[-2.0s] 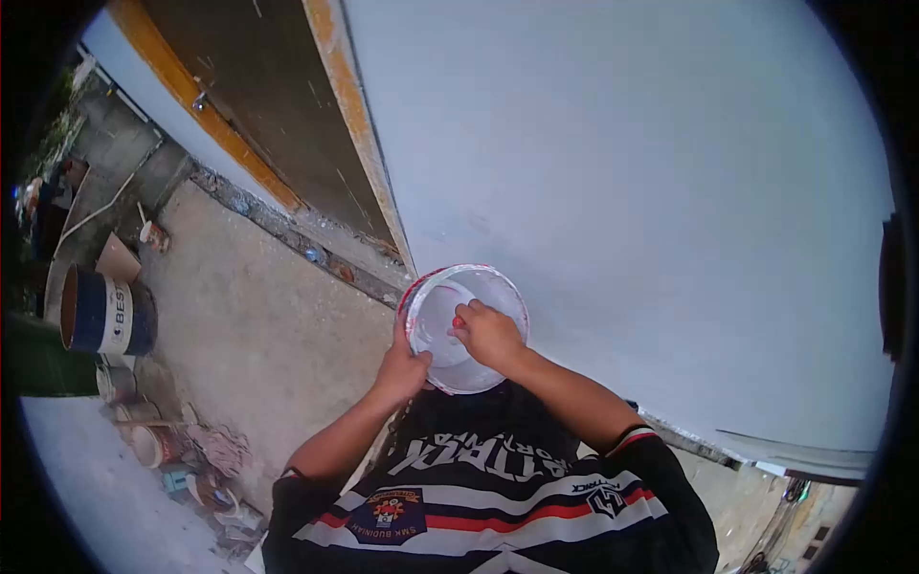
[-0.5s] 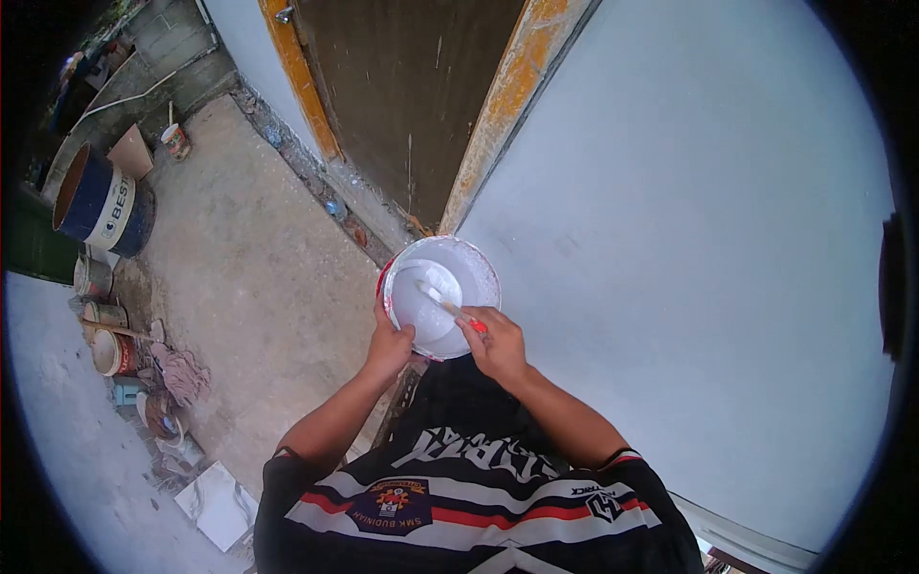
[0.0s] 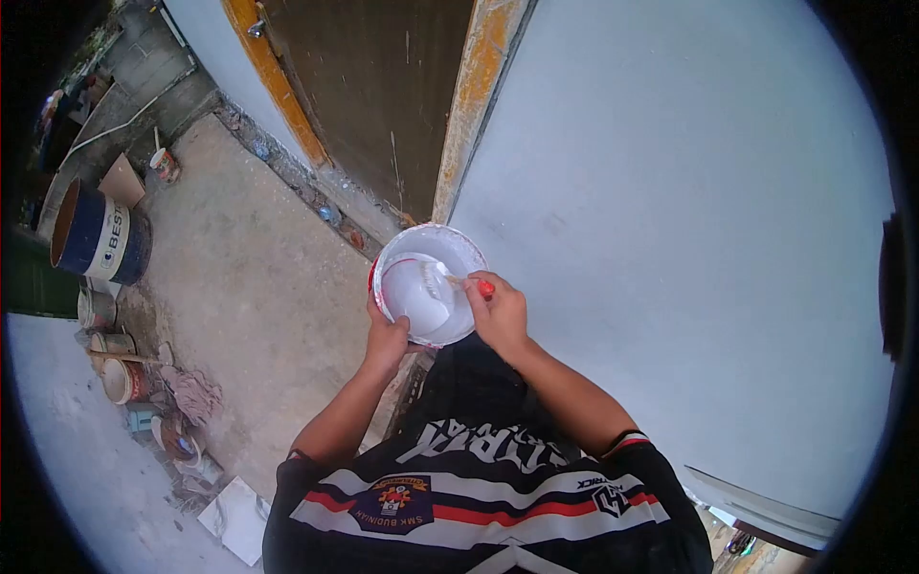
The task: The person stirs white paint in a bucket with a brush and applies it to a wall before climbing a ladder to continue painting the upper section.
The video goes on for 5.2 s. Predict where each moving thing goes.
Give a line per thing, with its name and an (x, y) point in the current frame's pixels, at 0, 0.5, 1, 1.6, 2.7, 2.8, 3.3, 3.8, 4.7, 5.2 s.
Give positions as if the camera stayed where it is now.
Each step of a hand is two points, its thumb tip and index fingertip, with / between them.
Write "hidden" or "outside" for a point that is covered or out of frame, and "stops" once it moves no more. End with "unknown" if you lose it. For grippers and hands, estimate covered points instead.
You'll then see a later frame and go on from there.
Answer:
plastic paint bucket: (428, 286) (429, 282) (426, 282) (415, 274) (398, 295) (401, 294) (400, 297) (401, 302) (408, 300) (423, 296)
paintbrush with red-tipped handle: (452, 281) (457, 290) (446, 287) (472, 276) (495, 233) (490, 241) (492, 232) (475, 246) (521, 220) (521, 222)
left hand: (405, 319)/(379, 286) (406, 319)/(380, 287) (407, 319)/(377, 292) (401, 306)/(379, 290) (387, 328)/(361, 306) (388, 324)/(366, 306) (389, 328)/(363, 305) (391, 333)/(363, 308) (398, 329)/(370, 303) (408, 328)/(383, 301)
right hand: (468, 287)/(474, 281) (488, 290)/(486, 290) (482, 300)/(479, 301) (466, 329)/(458, 318) (482, 250)/(475, 254) (471, 267)/(467, 269) (482, 242)/(478, 248) (460, 257)/(457, 261) (506, 256)/(496, 257) (510, 246)/(503, 254)

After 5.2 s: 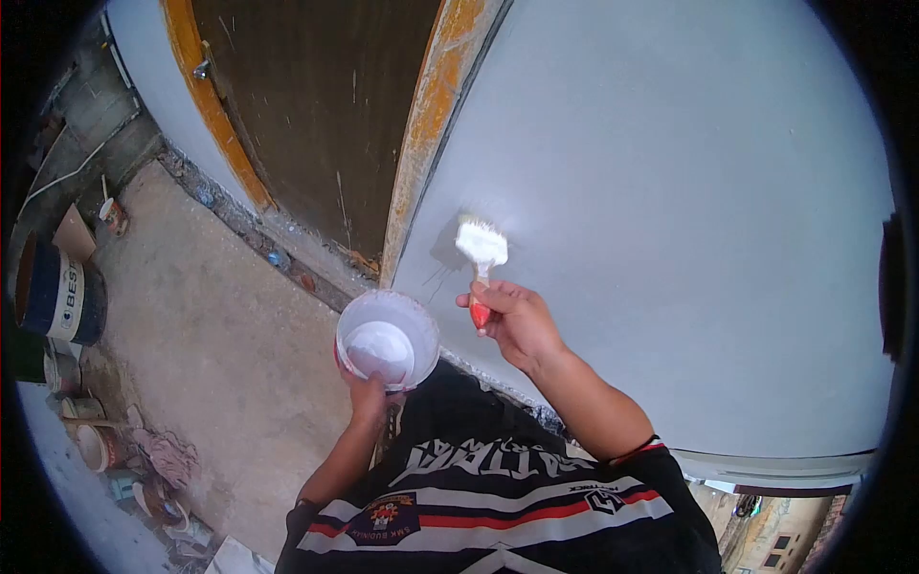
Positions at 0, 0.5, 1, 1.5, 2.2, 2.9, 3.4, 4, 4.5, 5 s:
plastic paint bucket: (388, 340) (399, 332) (402, 337) (395, 335) (392, 337) (391, 339) (400, 345) (405, 350) (440, 357) (510, 368)
paintbrush with red-tipped handle: (482, 260) (417, 342) (408, 336) (480, 327) (502, 287) (522, 287) (571, 287) (562, 295) (476, 385) (516, 361)
left hand: (379, 374)/(349, 349) (386, 371)/(352, 347) (385, 377)/(350, 346) (381, 367)/(349, 343) (382, 373)/(350, 343) (380, 376)/(348, 344) (385, 372)/(361, 350) (387, 377)/(362, 348) (407, 390)/(387, 342) (468, 381)/(469, 331)
right hand: (475, 285)/(468, 293) (458, 360)/(456, 351) (429, 356)/(431, 354) (494, 361)/(477, 357) (476, 326)/(467, 326) (501, 328)/(485, 330) (561, 313)/(542, 320) (550, 314)/(533, 318) (521, 400)/(513, 388) (519, 394)/(521, 391)

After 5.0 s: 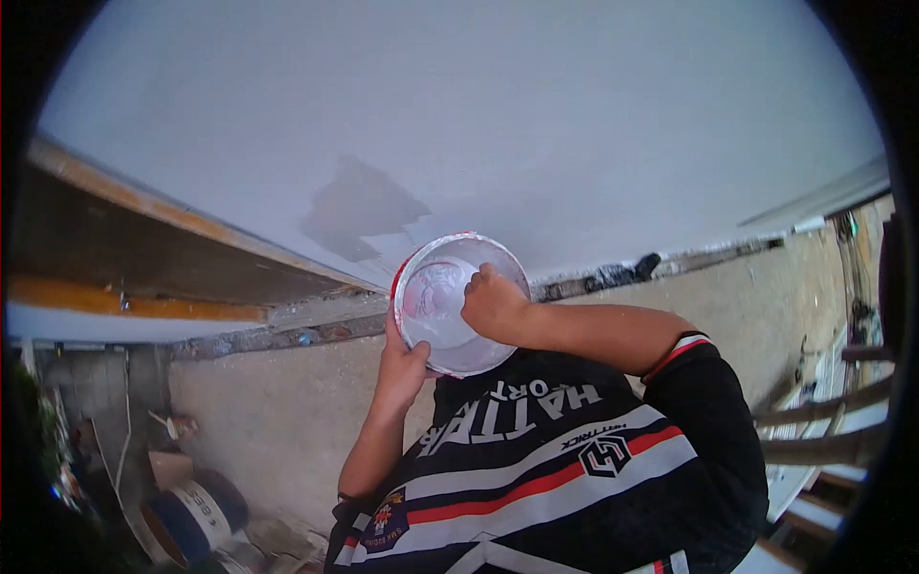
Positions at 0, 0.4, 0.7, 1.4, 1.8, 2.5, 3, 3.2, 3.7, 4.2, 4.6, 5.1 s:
plastic paint bucket: (458, 304) (544, 280) (597, 287) (610, 283) (622, 283) (604, 276) (638, 271) (648, 272) (671, 289) (699, 299) (715, 295) (736, 306)
paintbrush with red-tipped handle: (462, 291) (569, 301) (615, 324) (620, 321) (622, 322) (604, 305) (635, 308) (644, 311) (663, 327) (686, 331) (702, 324) (717, 331)
left hand: (425, 346)/(400, 304) (495, 299)/(488, 243) (547, 282)/(559, 244) (573, 276)/(585, 244) (596, 276)/(603, 244) (582, 270)/(585, 231) (616, 259)/(620, 227) (628, 258)/(633, 228) (660, 270)/(665, 246) (700, 279)/(701, 258) (717, 281)/(716, 259) (747, 293)/(746, 271)
right hand: (487, 317)/(490, 312) (613, 323)/(603, 303) (714, 435)/(730, 424) (671, 478)/(701, 470) (669, 472)/(705, 469) (669, 473)/(699, 471) (668, 472)/(701, 469) (669, 472)/(705, 468) (681, 474)/(714, 479) (685, 483)/(711, 475) stops

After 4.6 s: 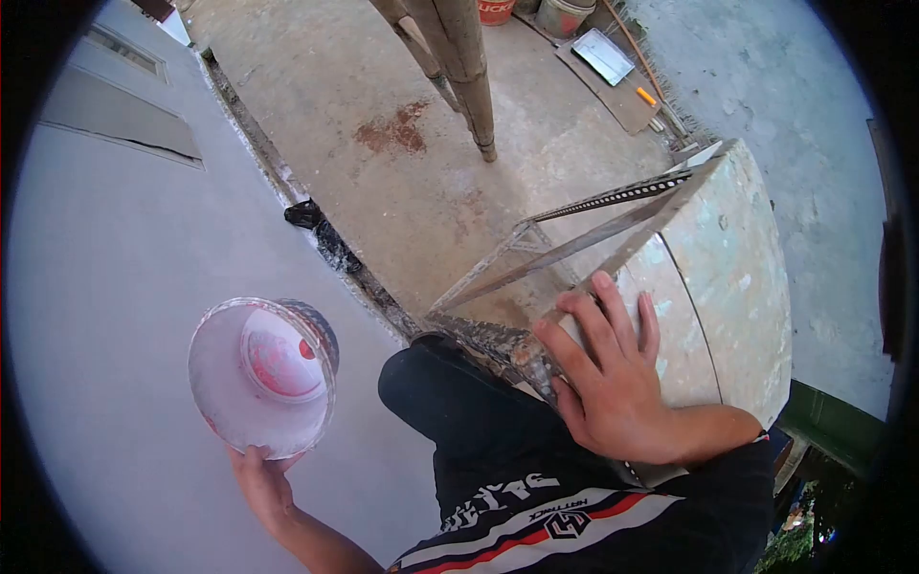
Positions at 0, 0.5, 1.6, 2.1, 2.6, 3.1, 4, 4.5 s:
plastic paint bucket: (264, 375) (247, 358) (265, 352) (260, 411) outside outside hidden hidden
paintbrush with red-tipped handle: (307, 350) (296, 342) (330, 348) (347, 408) (321, 553) outside hidden hidden
left hand: (261, 449)/(234, 414) (232, 439)/(205, 395) (240, 432)/(215, 378) (232, 518)/(200, 447) outside unknown
right hand: (575, 385)/(541, 329) (578, 385)/(550, 339) (569, 384)/(542, 335) (567, 378)/(541, 322) (572, 401)/(550, 336) (611, 476)/(591, 441) (582, 457)/(550, 468) (354, 475)/(309, 452)

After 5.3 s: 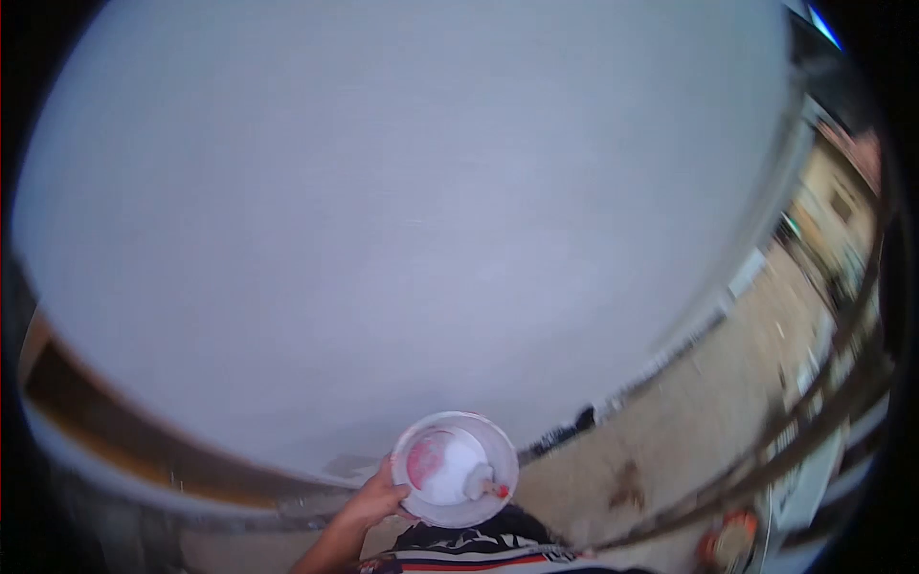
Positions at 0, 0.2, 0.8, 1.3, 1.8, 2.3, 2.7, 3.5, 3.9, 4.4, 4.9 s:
plastic paint bucket: (454, 469) (447, 474) (389, 518) (350, 540) (344, 544) (340, 543) (345, 541) (334, 538) (332, 544) (328, 546) (325, 547)
paintbrush with red-tipped handle: (484, 484) (485, 487) (427, 522) (377, 540) (374, 531) (350, 549) (353, 551) (311, 538) (271, 519) (231, 466) (320, 555)
left hand: (408, 493)/(398, 452) (400, 498)/(396, 459) (352, 554)/(335, 515) outside/(303, 541) outside/(300, 554) outside/(299, 556) outside/(304, 559) outside/(301, 562) outside/(297, 568) stops
right hand: (537, 503)/(543, 494) (546, 545)/(551, 541) (479, 532)/(482, 515) (404, 550)/(398, 538) (407, 534)/(403, 526) (369, 550)/(366, 536) (365, 553)/(360, 545) (330, 522)/(316, 512) (296, 485)/(286, 465) (267, 415)/(237, 400) (334, 553)/(325, 545)

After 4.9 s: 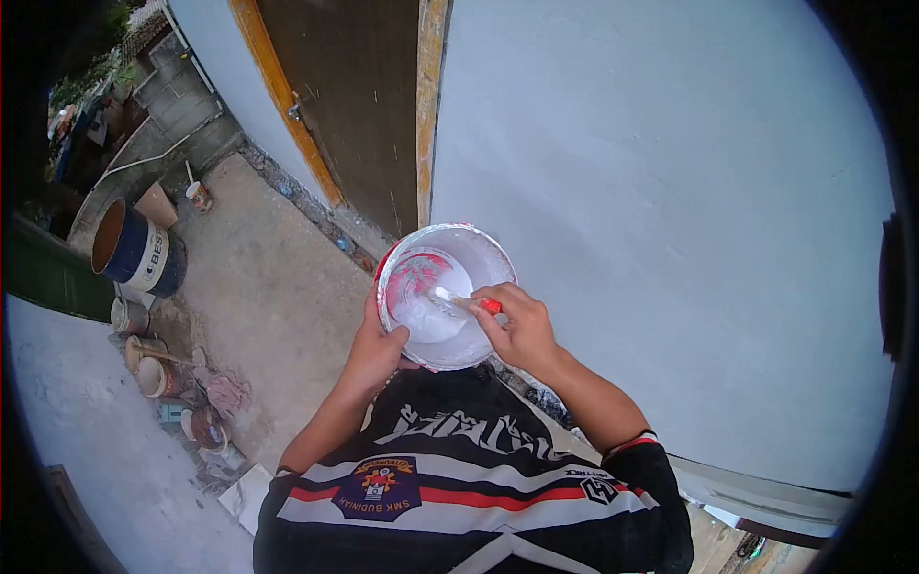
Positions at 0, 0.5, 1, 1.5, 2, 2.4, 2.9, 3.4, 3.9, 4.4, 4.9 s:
plastic paint bucket: (447, 296) (443, 294) (441, 292) (442, 291) (444, 289) (445, 290) (447, 287) (442, 283) (433, 264) (419, 282) (398, 301)
paintbrush with red-tipped handle: (457, 301) (455, 287) (438, 298) (439, 299) (451, 296) (454, 297) (458, 301) (464, 275) outside hidden (507, 86)
left hand: (404, 331)/(388, 284) (402, 329)/(383, 283) (399, 327)/(381, 282) (401, 327)/(383, 280) (400, 324)/(383, 273) (400, 324)/(384, 268) (400, 323)/(385, 269) (397, 317)/(383, 265) (382, 311)/(364, 256) (380, 330)/(359, 287) (365, 345)/(341, 302)
right hand: (474, 313)/(475, 299) (467, 300)/(467, 289) (452, 313)/(450, 298) (459, 302)/(458, 288) (477, 298)/(480, 283) (480, 305)/(484, 289) (486, 300)/(490, 286) (500, 280)/(504, 267) outside unknown

